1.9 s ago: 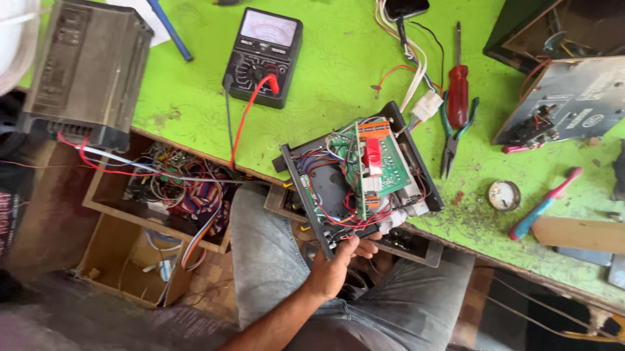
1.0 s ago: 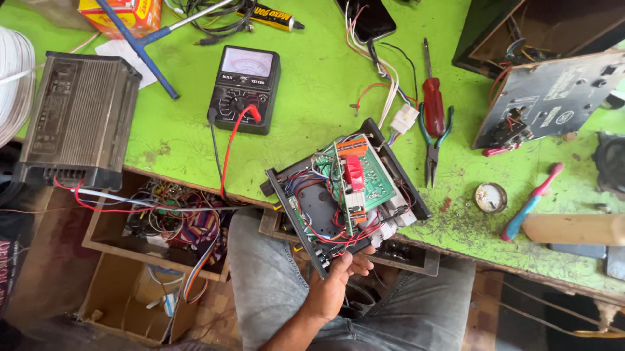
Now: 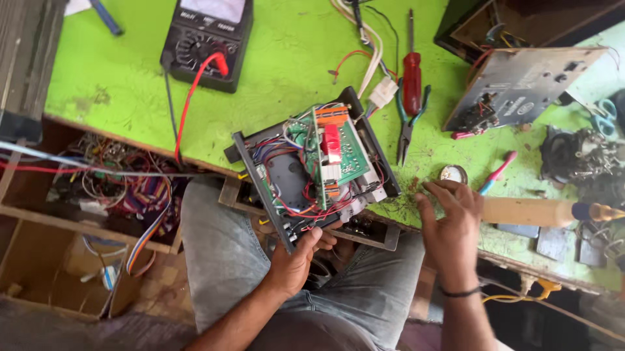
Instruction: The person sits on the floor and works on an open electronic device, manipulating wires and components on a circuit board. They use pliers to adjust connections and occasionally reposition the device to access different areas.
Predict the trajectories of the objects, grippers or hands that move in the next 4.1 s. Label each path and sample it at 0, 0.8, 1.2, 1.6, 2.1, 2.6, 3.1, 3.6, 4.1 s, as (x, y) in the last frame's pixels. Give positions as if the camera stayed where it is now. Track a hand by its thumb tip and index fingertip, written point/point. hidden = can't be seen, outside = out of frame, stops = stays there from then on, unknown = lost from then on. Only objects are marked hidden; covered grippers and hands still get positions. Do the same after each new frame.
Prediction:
open black electronic device chassis: (312, 168) (312, 162) (310, 159) (310, 159) (306, 159) (302, 159) (299, 159) (302, 161) (296, 164)
circuit board with red transformer and orange capacitors: (328, 154) (330, 149) (328, 145) (327, 145) (324, 144) (322, 145) (319, 146) (324, 145) (316, 147)
left hand: (315, 229)/(327, 221) (310, 224)/(320, 219) (309, 223)/(320, 220) (307, 223)/(316, 219) (303, 224)/(311, 218) (302, 224)/(311, 225) (300, 226)/(306, 222) (302, 224)/(306, 219) (297, 224)/(307, 220)
right hand: (414, 195)/(425, 180) (416, 177)/(417, 175) (325, 220)/(326, 211) (316, 211)/(318, 203) (311, 218)/(313, 207) (317, 223)/(319, 213) (301, 217)/(312, 210) (302, 220)/(307, 214) (405, 195)/(414, 185)

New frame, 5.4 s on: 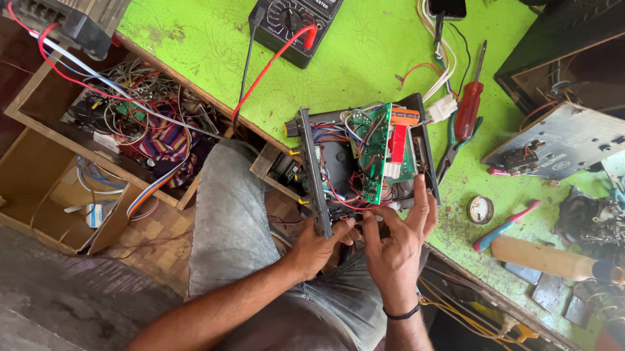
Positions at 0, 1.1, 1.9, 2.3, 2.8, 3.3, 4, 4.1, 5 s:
circuit board with red transformer and orange capacitors: (392, 153) (389, 153) (378, 155) (382, 154) (386, 151) stops
left hand: (350, 223)/(354, 221) (348, 223)/(350, 220) (342, 227)/(348, 225) (349, 220)/(357, 216) (350, 221)/(356, 219) (351, 221)/(355, 218) (352, 219)/(354, 221) (351, 219)/(353, 221) (345, 241)/(352, 230)
right hand: (368, 218)/(372, 207) (363, 213)/(370, 207) (362, 226)/(374, 219) (445, 215)/(451, 212) (383, 223)/(387, 219) (362, 214)/(367, 209) (361, 219)/(364, 210) (362, 224)/(362, 210) (359, 208)/(367, 209)

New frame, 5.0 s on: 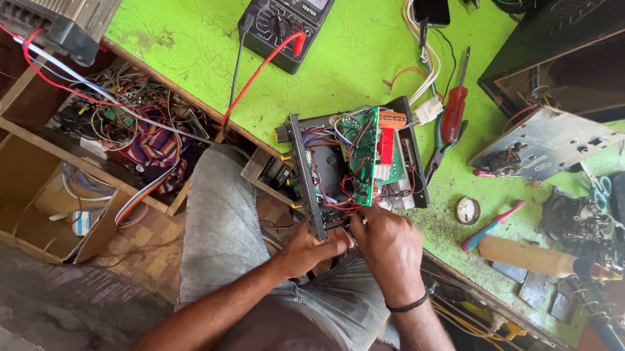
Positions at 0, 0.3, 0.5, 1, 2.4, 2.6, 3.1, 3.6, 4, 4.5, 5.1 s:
circuit board with red transformer and orange capacitors: (381, 156) (383, 155) (382, 156) (378, 154) (354, 164) (357, 161) (368, 166) (362, 164) (338, 172) (327, 172) (322, 168)
left hand: (341, 246)/(348, 235) (290, 223)/(354, 220) (294, 223)/(354, 216) (310, 231)/(357, 220) (317, 228)/(356, 216) (317, 228)/(355, 218) (313, 232)/(354, 218) (310, 233)/(353, 222) (311, 233)/(353, 216) (311, 232)/(353, 217) (308, 232)/(351, 222)
right hand: (354, 215)/(361, 216) (382, 209)/(383, 206) (390, 203)/(416, 145) (372, 200)/(397, 103) (362, 210)/(370, 118) (358, 207)/(384, 100) (364, 138)/(400, 116) (373, 137)/(392, 128) (344, 145)/(356, 127) (328, 137)/(328, 118) (315, 125)/(326, 112)

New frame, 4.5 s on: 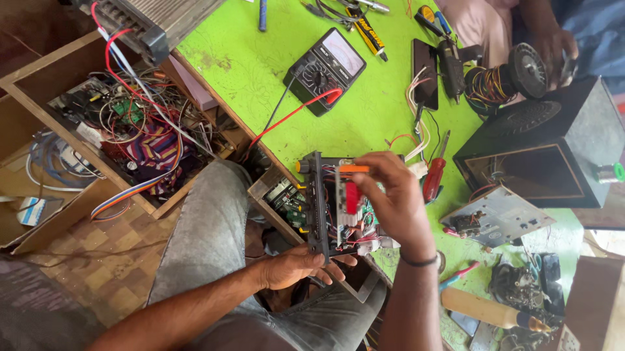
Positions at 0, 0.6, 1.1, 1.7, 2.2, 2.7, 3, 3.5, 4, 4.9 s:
open black electronic device chassis: (357, 206) (362, 206) (360, 205) (368, 210) (377, 210) (390, 208) (387, 203) (383, 202) (381, 204) (377, 202)
circuit board with red transformer and orange capacitors: (348, 204) (343, 201) (345, 201) (350, 208) (355, 217) (369, 212) (364, 211) (358, 210) (357, 210) (356, 202)
left hand: (318, 254)/(350, 249) (316, 254)/(347, 254) (325, 249)/(350, 247) (340, 264)/(348, 279) (349, 267)/(343, 248) (357, 209)/(365, 170) (357, 208)/(356, 181) (361, 201)/(362, 182) (366, 199)/(359, 181) (353, 203)/(351, 163)
right hand: (355, 177)/(356, 163) (345, 166)/(354, 158) (407, 230)/(410, 225) (372, 257)/(375, 255) (387, 250)/(394, 249) (380, 252)/(405, 232) (365, 250)/(389, 222) (360, 253)/(379, 223) (360, 254)/(377, 225) (359, 246)/(368, 233)

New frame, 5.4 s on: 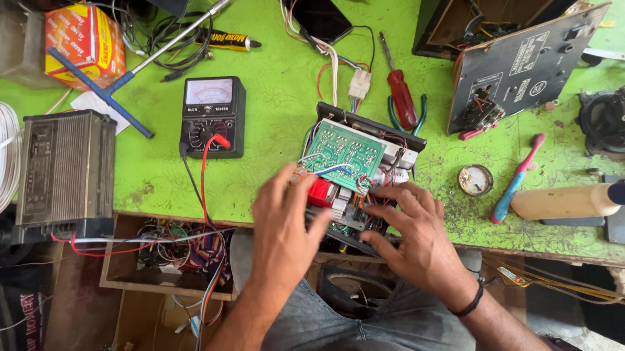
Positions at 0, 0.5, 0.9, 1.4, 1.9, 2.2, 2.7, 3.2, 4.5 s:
left hand: (331, 215)/(311, 178) (344, 233)/(343, 228) (352, 233)/(335, 232) (356, 229)/(337, 232) (356, 228)/(339, 229) (357, 231)/(345, 229) (366, 220)/(341, 220) (355, 229)/(340, 223) (318, 201)/(290, 175)
right hand: (366, 238)/(369, 210) (379, 236)/(375, 213) (393, 221)/(375, 203) (400, 205)/(386, 192) (390, 213)/(390, 184) (377, 225)/(369, 194) (390, 225)/(380, 212) (378, 206)/(374, 197) (396, 220)/(389, 191)

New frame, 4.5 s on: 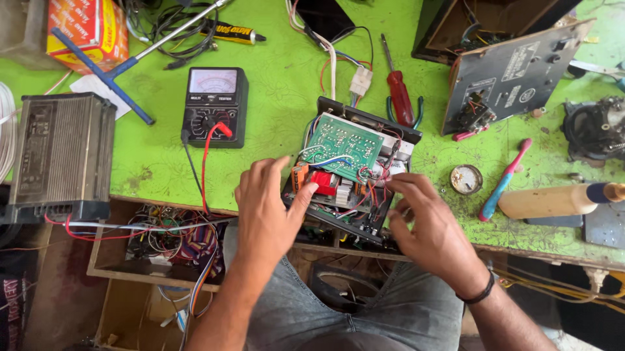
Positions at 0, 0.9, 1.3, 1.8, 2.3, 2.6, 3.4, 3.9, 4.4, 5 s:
open black electronic device chassis: (353, 172) (353, 174) (353, 171) (353, 175) (355, 167) (354, 167) (365, 163) stops
circuit board with red transformer and orange capacitors: (330, 188) (332, 190) (332, 189) (331, 192) (330, 192) (329, 191) (343, 188) stops
left hand: (317, 191)/(292, 165) (309, 191)/(296, 174) (304, 191)/(295, 175) (303, 190)/(298, 170) (312, 155)/(301, 163) (308, 150)/(298, 174) (322, 172)/(321, 160) (328, 171)/(324, 154) (323, 194)/(323, 158) (321, 196)/(322, 158)
right hand: (391, 213)/(386, 184) (366, 223)/(378, 190) (367, 216)/(377, 193) (365, 219)/(374, 200) (329, 217)/(340, 181) (330, 215)/(343, 185) (340, 210)/(352, 181) (342, 204)/(355, 180) (370, 211)/(389, 185) (376, 215)/(393, 189)

